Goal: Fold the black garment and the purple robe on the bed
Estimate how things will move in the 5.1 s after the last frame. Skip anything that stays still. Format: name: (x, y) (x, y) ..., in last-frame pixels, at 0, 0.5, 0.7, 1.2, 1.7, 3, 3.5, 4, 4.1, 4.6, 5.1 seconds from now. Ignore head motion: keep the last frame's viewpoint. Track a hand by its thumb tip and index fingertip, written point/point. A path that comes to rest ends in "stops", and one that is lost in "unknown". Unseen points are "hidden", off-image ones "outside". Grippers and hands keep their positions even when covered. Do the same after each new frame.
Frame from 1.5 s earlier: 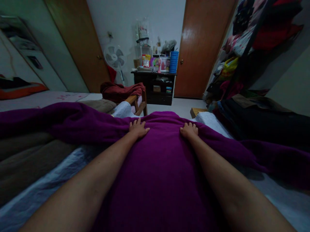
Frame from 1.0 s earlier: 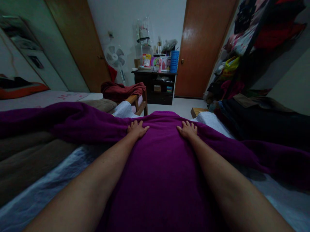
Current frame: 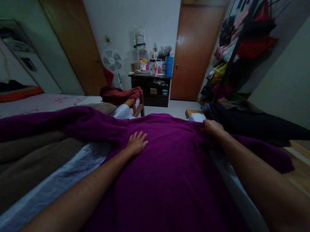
left hand: (148, 141)/(146, 134) (161, 147)/(164, 140) (191, 157)/(190, 142) (196, 161)/(192, 142) (196, 162)/(189, 141) (197, 162)/(194, 156) (196, 162)/(194, 156) (199, 162)/(199, 153) (199, 162)/(199, 153) (182, 151)/(188, 148) (174, 148)/(174, 140)
right hand: (200, 131)/(203, 127) (212, 139)/(213, 132) (206, 148)/(204, 142) (204, 148)/(205, 147) (206, 138)/(210, 142) unknown

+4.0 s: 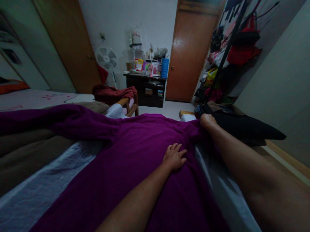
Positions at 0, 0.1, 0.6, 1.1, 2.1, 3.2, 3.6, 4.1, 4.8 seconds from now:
purple long-sleeved robe: (150, 152) (150, 152) (150, 150) (149, 148) (147, 151) (145, 164) (144, 169) (144, 171) (148, 166)
left hand: (187, 160)/(187, 151) (187, 160)/(187, 151) (171, 150)/(177, 147) (165, 146)/(165, 139) (130, 140)/(135, 137) (105, 185)/(110, 167) (112, 219)/(115, 197) (102, 226)/(105, 223) (116, 180)/(121, 168)

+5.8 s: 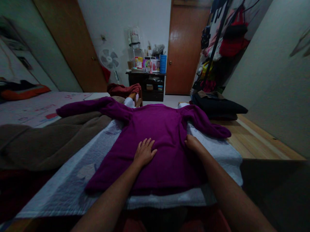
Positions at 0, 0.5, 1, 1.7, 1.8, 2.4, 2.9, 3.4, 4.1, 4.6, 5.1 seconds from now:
left hand: (156, 150)/(154, 141) (155, 149)/(154, 141) (148, 147)/(151, 144) (164, 141)/(163, 134) (164, 142)/(163, 134) (165, 139)/(168, 135) (178, 144)/(178, 142) (180, 124)/(179, 118) (189, 141)/(190, 137) unknown
right hand: (183, 141)/(182, 138) (191, 135)/(192, 133) (195, 137)/(196, 134) (184, 123)/(185, 123) (185, 122)/(186, 121) (190, 121)/(192, 122) (187, 119)/(190, 120) (187, 120)/(189, 120) (188, 127)/(189, 128) (193, 137)/(193, 136) (190, 136)/(194, 136)

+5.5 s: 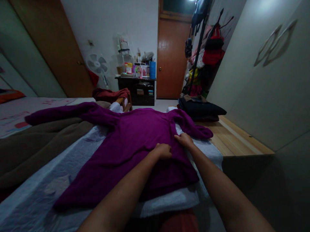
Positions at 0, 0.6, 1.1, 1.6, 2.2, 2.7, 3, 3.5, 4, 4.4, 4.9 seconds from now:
left hand: (170, 154)/(170, 153) (176, 147)/(175, 139) (177, 150)/(176, 145) (170, 180)/(170, 170) (160, 181)/(161, 179) (176, 161)/(179, 156) (179, 167)/(180, 155) (171, 181)/(172, 164) (140, 181)/(151, 176) (151, 192)/(158, 188) (122, 171)/(122, 165)
right hand: (175, 136)/(178, 140) (177, 141)/(179, 140) (178, 138)/(181, 140) (181, 152)/(180, 147) (181, 148)/(184, 148) (185, 167)/(184, 164) (182, 164)/(184, 164) (191, 164)/(192, 166) (189, 162)/(190, 164) (187, 161)/(192, 161) (180, 143)/(182, 142)

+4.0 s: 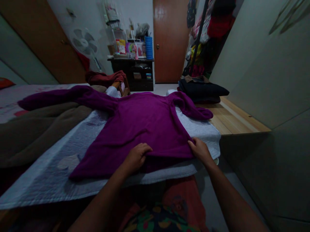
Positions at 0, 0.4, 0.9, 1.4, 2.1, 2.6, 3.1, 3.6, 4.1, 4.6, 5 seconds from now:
left hand: (143, 157)/(153, 153) (153, 165)/(160, 162) (126, 150)/(125, 145) (117, 152)/(118, 152) (99, 146)/(96, 141) (98, 148)/(96, 147) (100, 135)/(102, 139) (94, 140)/(97, 138) (107, 143)/(109, 141) (141, 146)/(141, 136) (142, 149)/(141, 136)
right hand: (188, 140)/(189, 142) (187, 139)/(191, 139) (180, 124)/(182, 123) (173, 124)/(174, 121) (151, 135)/(152, 130) (152, 135)/(153, 131) (152, 135)/(153, 131) (155, 131)/(155, 128) (158, 133)/(158, 129) (178, 119)/(181, 120) (181, 119)/(181, 117)

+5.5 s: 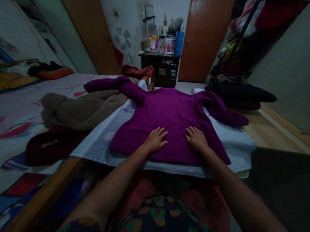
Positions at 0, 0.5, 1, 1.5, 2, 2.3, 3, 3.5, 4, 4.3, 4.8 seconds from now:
left hand: (167, 142)/(168, 132) (167, 143)/(167, 133) (161, 137)/(160, 130) (136, 115)/(137, 112) unknown
right hand: (186, 136)/(186, 129) (173, 144)/(174, 135) (168, 130)/(167, 124) (168, 131)/(168, 125) (168, 131)/(168, 125) (168, 131)/(168, 125) (168, 131)/(167, 124) (202, 109)/(200, 108) (199, 109)/(201, 111) (201, 109)/(200, 110) (206, 109)/(208, 109)

